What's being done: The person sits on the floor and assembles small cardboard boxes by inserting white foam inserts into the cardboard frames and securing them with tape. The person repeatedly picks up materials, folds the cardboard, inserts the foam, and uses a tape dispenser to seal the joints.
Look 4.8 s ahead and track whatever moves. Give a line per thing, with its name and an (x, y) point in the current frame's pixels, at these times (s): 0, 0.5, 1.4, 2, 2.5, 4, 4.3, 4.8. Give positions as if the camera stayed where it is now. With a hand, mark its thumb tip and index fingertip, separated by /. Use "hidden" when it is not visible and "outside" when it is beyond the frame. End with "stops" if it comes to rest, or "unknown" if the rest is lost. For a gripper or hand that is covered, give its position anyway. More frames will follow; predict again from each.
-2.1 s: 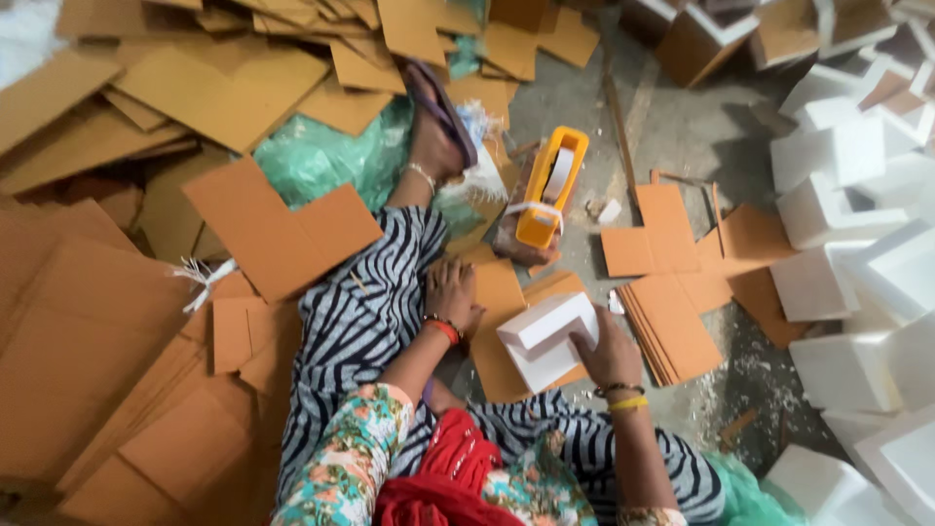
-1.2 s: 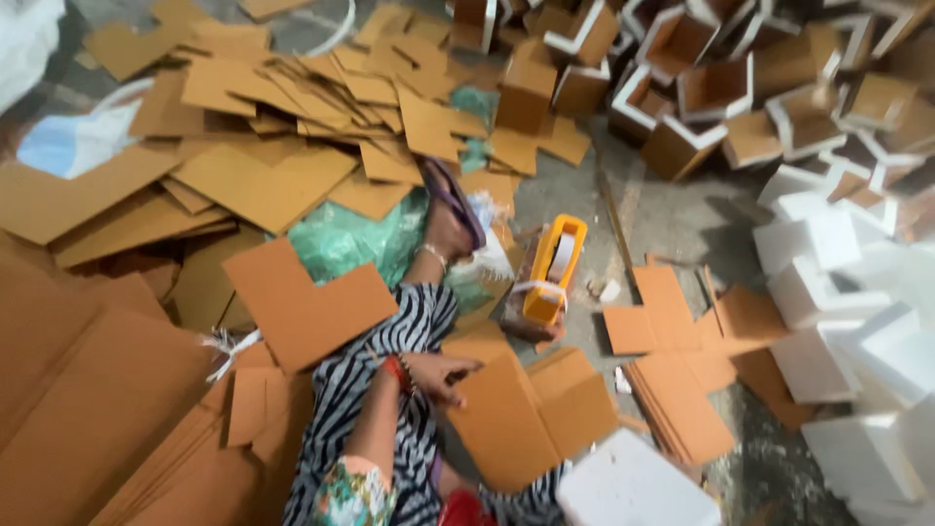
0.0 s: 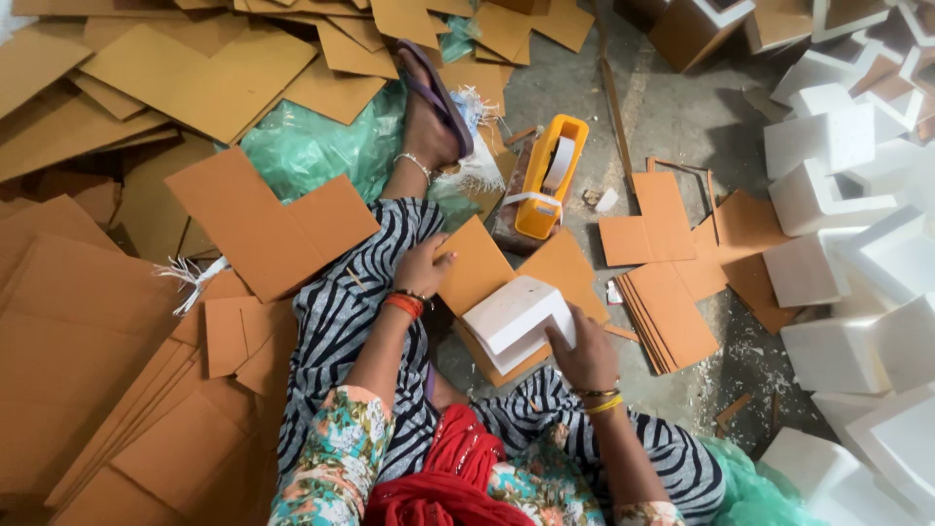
white foam corner insert: (517, 321) (513, 312) (519, 309) (497, 344) (512, 266) (531, 292) (509, 299) (511, 297)
tan L-shaped cardboard sheet: (497, 285) (544, 289) (555, 292) (518, 358) (559, 273) (560, 287) (547, 293) (547, 294)
orange L-shaped cardboard liner: (650, 226) (650, 226) (669, 285) (519, 306) (510, 340) (519, 321) (502, 339) (497, 336)
left hand: (455, 254)/(447, 235) (496, 288)/(499, 255) (503, 290)/(506, 254) (507, 282)/(505, 255) (502, 285)/(500, 254) (517, 304)/(503, 262) (484, 305)/(486, 266) (491, 296)/(489, 259)
right hand: (549, 328)/(569, 302) (556, 268)/(564, 257) (747, 304)/(772, 294) (541, 345)/(543, 283) (566, 351)/(562, 348) (473, 380)/(497, 320) (544, 348)/(548, 356) (572, 302)/(575, 285)

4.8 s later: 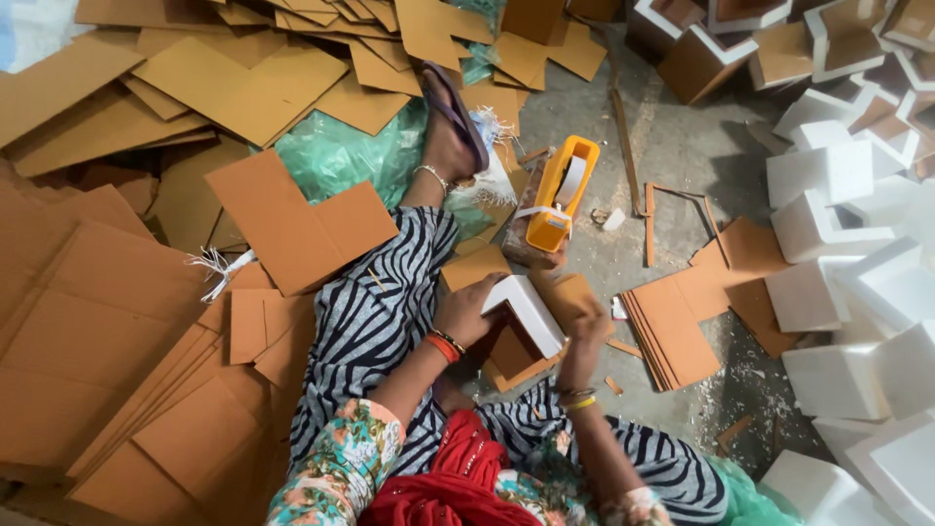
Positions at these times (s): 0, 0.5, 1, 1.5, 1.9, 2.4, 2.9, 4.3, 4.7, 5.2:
white foam corner insert: (523, 311) (520, 277) (524, 272) (527, 276) (529, 284) (534, 332) (512, 283) (536, 284) (532, 311) (524, 286)
tan L-shaped cardboard sheet: (558, 310) (500, 292) (522, 287) (525, 291) (529, 296) (542, 302) (511, 297) (525, 297) (527, 285) (515, 300)
orange L-shaped cardboard liner: (510, 348) (504, 327) (512, 317) (514, 321) (517, 326) (513, 359) (496, 327) (512, 323) (515, 338) (496, 329)
left hand: (503, 310)/(503, 273) (520, 298)/(509, 247) (518, 279)/(517, 246) (500, 280)/(521, 256) (504, 286)/(526, 267) (511, 315)/(534, 300) (509, 281)/(508, 250) (511, 283)/(537, 275) (508, 297)/(537, 295) (516, 298)/(526, 268)
right hand: (582, 318)/(585, 303) (551, 272)/(554, 281) (577, 230)/(577, 242) (536, 301)/(555, 277) (563, 264)/(568, 265) (580, 308)/(568, 298) (530, 310)/(535, 279) (541, 274)/(537, 272) (569, 307)/(546, 297) (521, 303)/(528, 274)

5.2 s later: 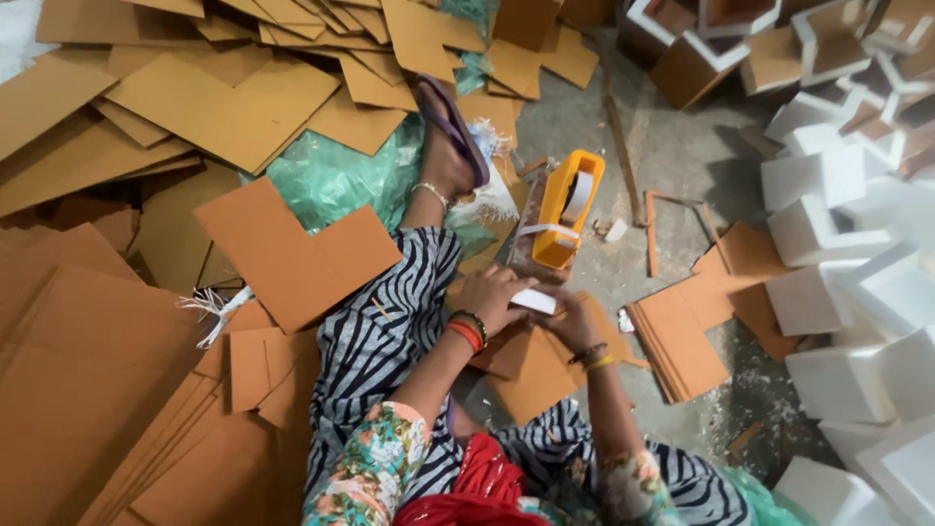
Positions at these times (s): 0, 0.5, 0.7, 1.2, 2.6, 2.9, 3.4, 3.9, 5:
white foam corner insert: (532, 301) (538, 297) (539, 292) (541, 298) (508, 308) (524, 307) (528, 311) (533, 316) outside
tan L-shaped cardboard sheet: (523, 316) (528, 311) (529, 306) (534, 312) (544, 338) (558, 344) (553, 343) (562, 354) outside
left hand: (525, 315)/(533, 283) (531, 309)/(542, 285) (536, 301)/(543, 279) (519, 299)/(545, 285) (536, 316)/(522, 281) (542, 311)/(532, 288) (550, 313)/(544, 287) (560, 335)/(554, 291) (528, 379)/(531, 372)
right hand: (529, 318)/(534, 288) (570, 234)/(573, 243) (562, 299)/(559, 318) (562, 286)/(557, 270) (592, 258)/(590, 265) (588, 240)/(590, 242) (563, 311)/(574, 301) (569, 262)/(562, 276) outside

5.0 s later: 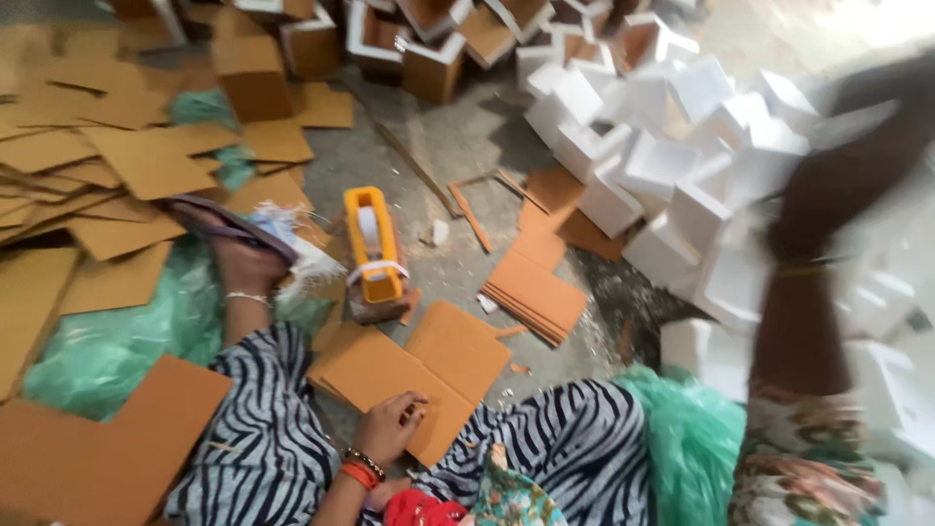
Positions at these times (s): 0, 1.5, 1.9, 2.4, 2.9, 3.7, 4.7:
white foam corner insert: hidden (462, 339) (461, 376) (427, 401) (406, 385) (401, 390) (379, 356)
tan L-shaped cardboard sheet: (409, 373) (394, 375) (394, 379) (380, 364) (428, 338) (337, 363) (346, 362)
orange L-shaped cardboard liner: (535, 282) (535, 282) (535, 282) (535, 282) (520, 256) (448, 328) (416, 369)
left hand: (421, 409)/(422, 400) (393, 388)/(392, 384) (376, 391)/(332, 350) (377, 365)/(341, 346) (384, 381)/(371, 343) (387, 376)/(370, 349) (378, 354)/(375, 333)
right hand: (804, 61)/(793, 47) (428, 373)/(443, 345) (473, 356)/(474, 321) (451, 388)/(460, 364) (515, 281)/(520, 257) (469, 307)/(469, 312) (427, 427)/(397, 405)

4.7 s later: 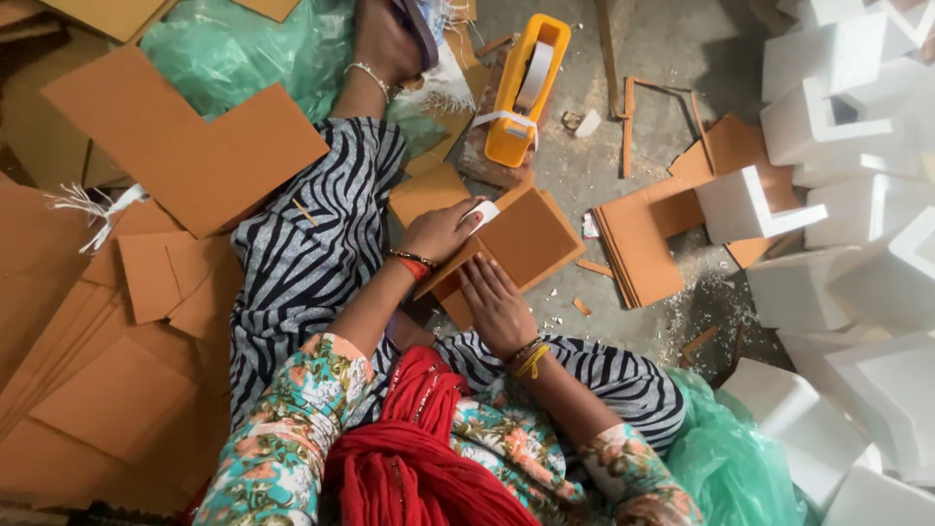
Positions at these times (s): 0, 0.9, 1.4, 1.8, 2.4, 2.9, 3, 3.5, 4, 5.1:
white foam corner insert: (478, 218) (478, 256) (476, 205) (474, 180) (479, 182) (477, 180) (492, 191) (471, 163) (485, 194) (492, 193)
tan L-shaped cardboard sheet: (446, 202) (522, 236) (473, 220) (470, 195) (476, 197) (475, 196) (486, 206) (471, 181) (476, 208) (482, 207)
orange L-shaped cardboard liner: (504, 251) (463, 281) (466, 248) (455, 229) (456, 228) (453, 220) (465, 227) (463, 197) (453, 232) (458, 224)
left hand: (480, 215)/(486, 194) (454, 253)/(473, 212) (451, 221)/(445, 172) (463, 191)/(463, 162) (462, 193)/(465, 160) (449, 190)/(471, 158) (454, 198)/(479, 169) (426, 180)/(423, 146) (474, 205)/(490, 179) (475, 186)/(499, 180)
right hand: (478, 305)/(466, 269) (593, 243)/(580, 246) (517, 200)/(509, 209) (534, 156)/(525, 161) (496, 211)/(506, 221) (517, 168)/(520, 170) (520, 188)/(513, 188) (506, 228)/(524, 203) (543, 152)/(539, 146) (514, 169)/(512, 173)

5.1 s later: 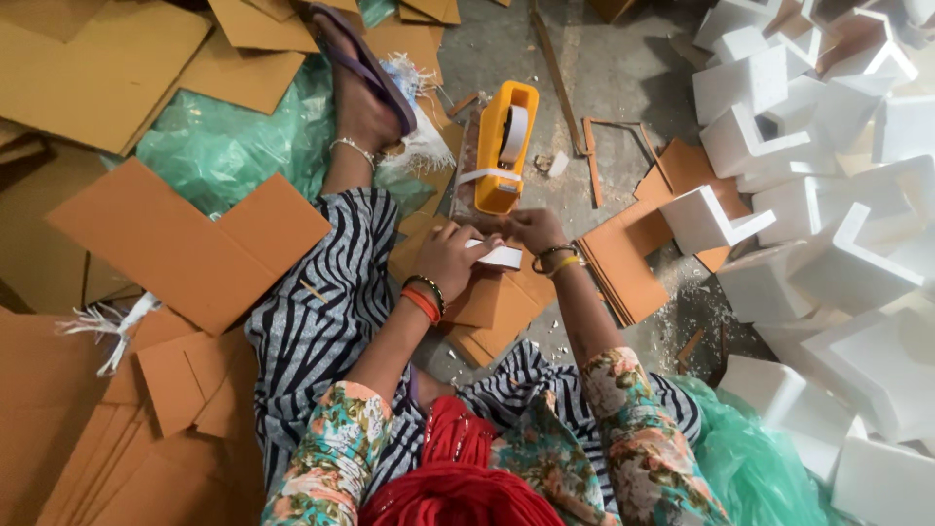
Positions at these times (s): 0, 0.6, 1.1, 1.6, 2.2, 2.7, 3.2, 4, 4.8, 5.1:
white foam corner insert: (495, 254) (491, 240) (489, 255) (492, 252) (491, 248) (497, 262) (499, 268) (498, 240) (459, 270) (469, 258)
tan L-shaped cardboard sheet: (488, 269) (482, 256) (483, 270) (484, 266) (485, 263) (489, 277) (492, 281) (484, 225) (500, 295) (508, 293)
orange L-shaped cardboard liner: (476, 295) (482, 286) (470, 301) (473, 300) (474, 297) (475, 310) (478, 313) (495, 280) hidden hidden
left hand: (477, 251)/(500, 242) (460, 267)/(443, 221) (484, 269)/(485, 243) (475, 261)/(489, 239) (468, 258)/(486, 238) (476, 267)/(496, 247) (474, 274)/(496, 255) (466, 271)/(464, 241) (482, 285)/(474, 242) (480, 263)/(477, 244)
right hand: (504, 223)/(502, 227) (513, 276)/(519, 253) (518, 180)/(509, 183) (503, 262)/(501, 281) (497, 258)/(507, 281) (500, 284)/(539, 234) (521, 207)/(516, 214) (533, 275)/(526, 261) (540, 198)/(544, 192) (515, 202)/(520, 205)

